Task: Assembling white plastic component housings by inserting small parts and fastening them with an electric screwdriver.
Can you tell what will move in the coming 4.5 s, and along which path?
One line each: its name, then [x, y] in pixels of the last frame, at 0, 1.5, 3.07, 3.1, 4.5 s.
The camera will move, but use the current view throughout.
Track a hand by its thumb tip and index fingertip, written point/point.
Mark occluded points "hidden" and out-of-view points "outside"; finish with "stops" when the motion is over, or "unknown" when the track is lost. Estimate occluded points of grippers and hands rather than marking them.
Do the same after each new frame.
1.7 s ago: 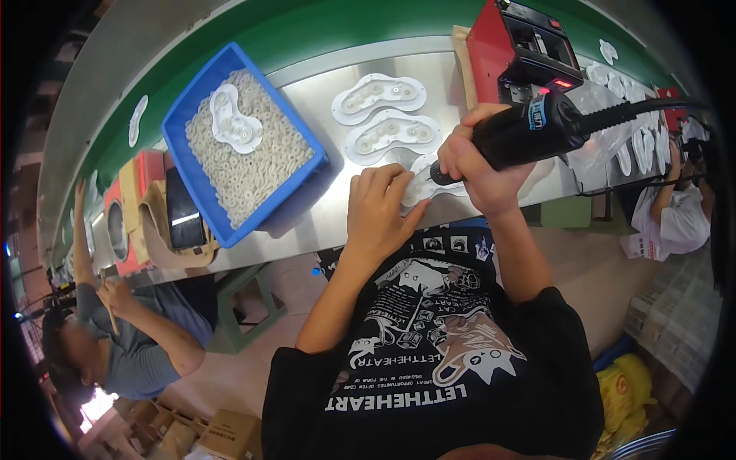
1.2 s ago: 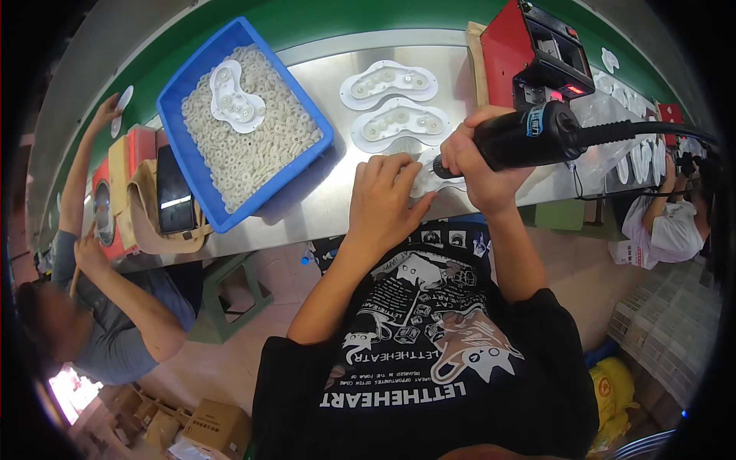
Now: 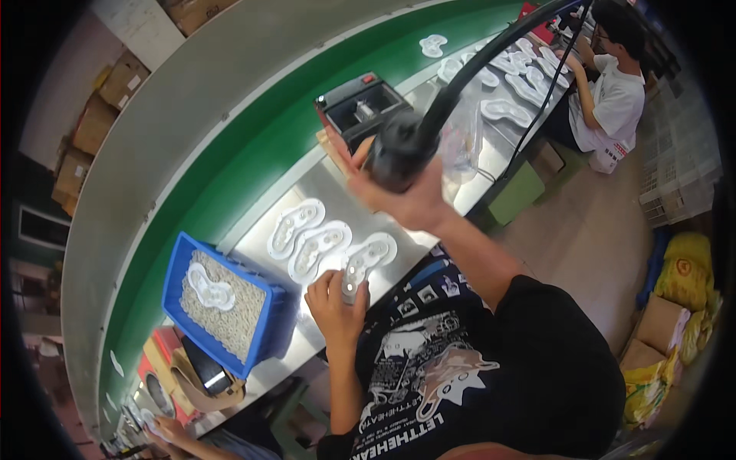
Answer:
black electric screwdriver: [399, 152] [342, 215] [457, 217] [461, 216] [480, 121]
white curved plastic housing: [366, 258] [333, 288] [332, 286] [320, 279] [202, 201]
left hand: [364, 285]/[343, 272] [367, 283]/[345, 271] [348, 297]/[329, 286] [334, 289]/[312, 279] [238, 313]/[230, 309]
right hand: [349, 189]/[353, 167] [320, 257]/[316, 237] [417, 243]/[421, 219] [425, 243]/[428, 221] [443, 132]/[449, 106]

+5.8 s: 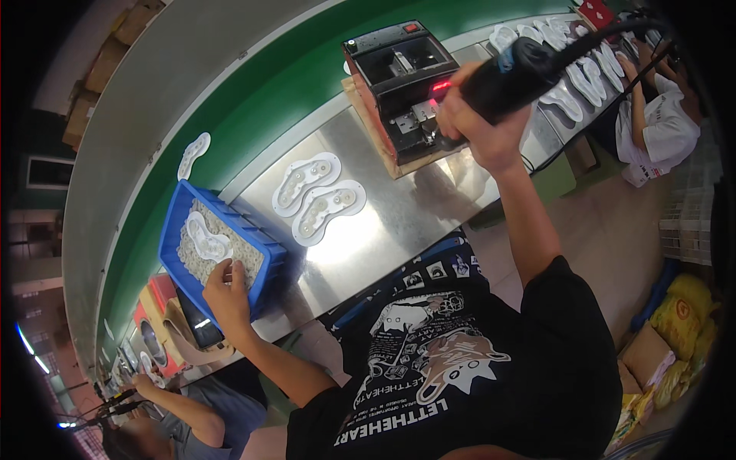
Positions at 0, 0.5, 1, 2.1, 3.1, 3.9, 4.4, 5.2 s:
black electric screwdriver: [500, 87] [481, 62] [530, 75] [538, 67] [383, 141] [283, 154] [287, 149] [293, 166]
white curved plastic housing: [420, 29] [420, 29] [420, 29] [322, 73] [359, 237] stops
left hand: [237, 262]/[230, 261] [226, 271]/[219, 268] [340, 256]/[335, 247] [316, 90]/[298, 85] [334, 248]/[318, 233] [334, 236]/[317, 225] stops
right hand: [447, 96]/[451, 77] [427, 83]/[435, 66] [467, 78]/[475, 51] [469, 69]/[475, 42] [331, 168]/[323, 135] [263, 190]/[258, 170] [265, 187]/[259, 168] [273, 207]/[270, 193]

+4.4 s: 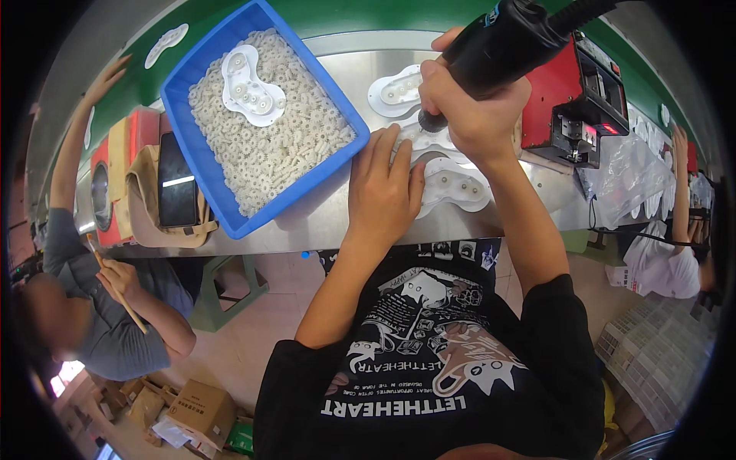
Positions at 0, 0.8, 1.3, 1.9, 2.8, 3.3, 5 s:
black electric screwdriver: [495, 58] [473, 75] [699, 182] [659, 164] [519, 87] [508, 107] [687, 182]
white curved plastic housing: [421, 139] [418, 142] [434, 135] [441, 139] [435, 149] [430, 159] [454, 142]
left hand: [420, 167]/[408, 144] [411, 168]/[410, 141] [397, 164]/[403, 143] [397, 167]/[401, 151] [418, 176]/[421, 158] [418, 174]/[420, 156] [411, 171]/[415, 154]
right hand: [424, 68]/[434, 44] [407, 96]/[420, 78] [670, 137]/[686, 129] [621, 131]/[638, 129] [449, 88]/[466, 65] [430, 111]/[455, 99] [679, 160]/[689, 151]

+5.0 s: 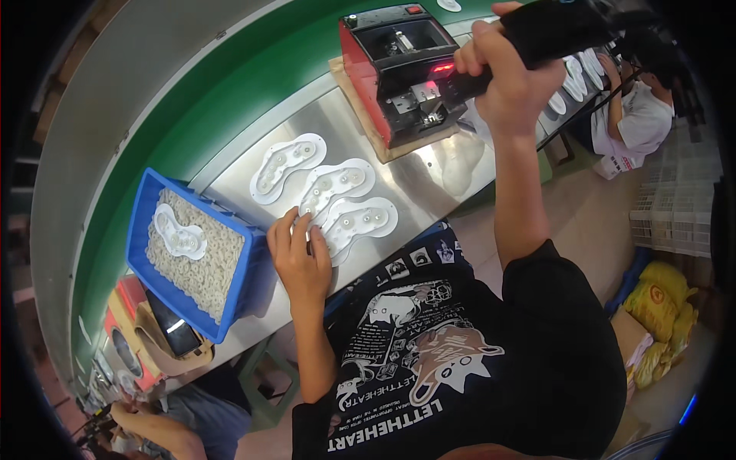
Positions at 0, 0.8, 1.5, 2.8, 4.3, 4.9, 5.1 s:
black electric screwdriver: [535, 40] [385, 116] [310, 127] [581, 83] [315, 96] [319, 101] [315, 103]
white curved plastic housing: [332, 186] [323, 190] [309, 206] [318, 134] hidden hidden hidden
white curved plastic housing: [285, 163] [285, 163] [285, 163] hidden [338, 174] stops
left hand: [315, 230]/[310, 216] [319, 227]/[313, 215] [324, 227]/[316, 214] [314, 170]/[291, 158] [333, 193]/[310, 178] stops
right hand: [502, 29]/[511, 8] [319, 148]/[319, 116] [274, 166]/[273, 145] [525, 66]/[545, 34] [281, 135]/[278, 112] [280, 140]/[280, 116] [278, 142]/[278, 119]

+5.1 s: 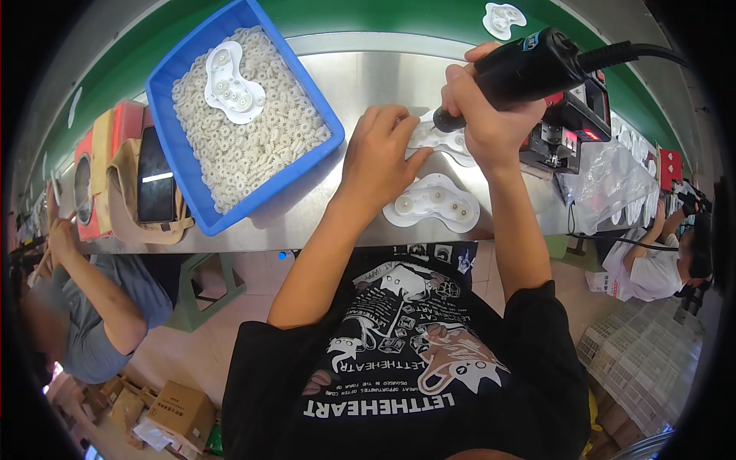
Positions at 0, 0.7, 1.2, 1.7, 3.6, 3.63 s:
black electric screwdriver: [515, 76] [563, 93] [654, 160] [640, 186] [588, 223] [581, 230]
white curved plastic housing: [442, 137] [428, 136] [441, 133] [450, 133] [453, 33] [454, 28]
left hand: [425, 151]/[418, 123] [416, 151]/[408, 122] [411, 150]/[404, 120] [418, 147]/[410, 117] [424, 49]/[403, 37] [423, 37]/[403, 25]
right hand: [448, 72]/[467, 55] [494, 92]/[518, 67] [613, 133]/[628, 132] [583, 147]/[611, 130] [568, 197]/[593, 189] [558, 208]/[581, 201]

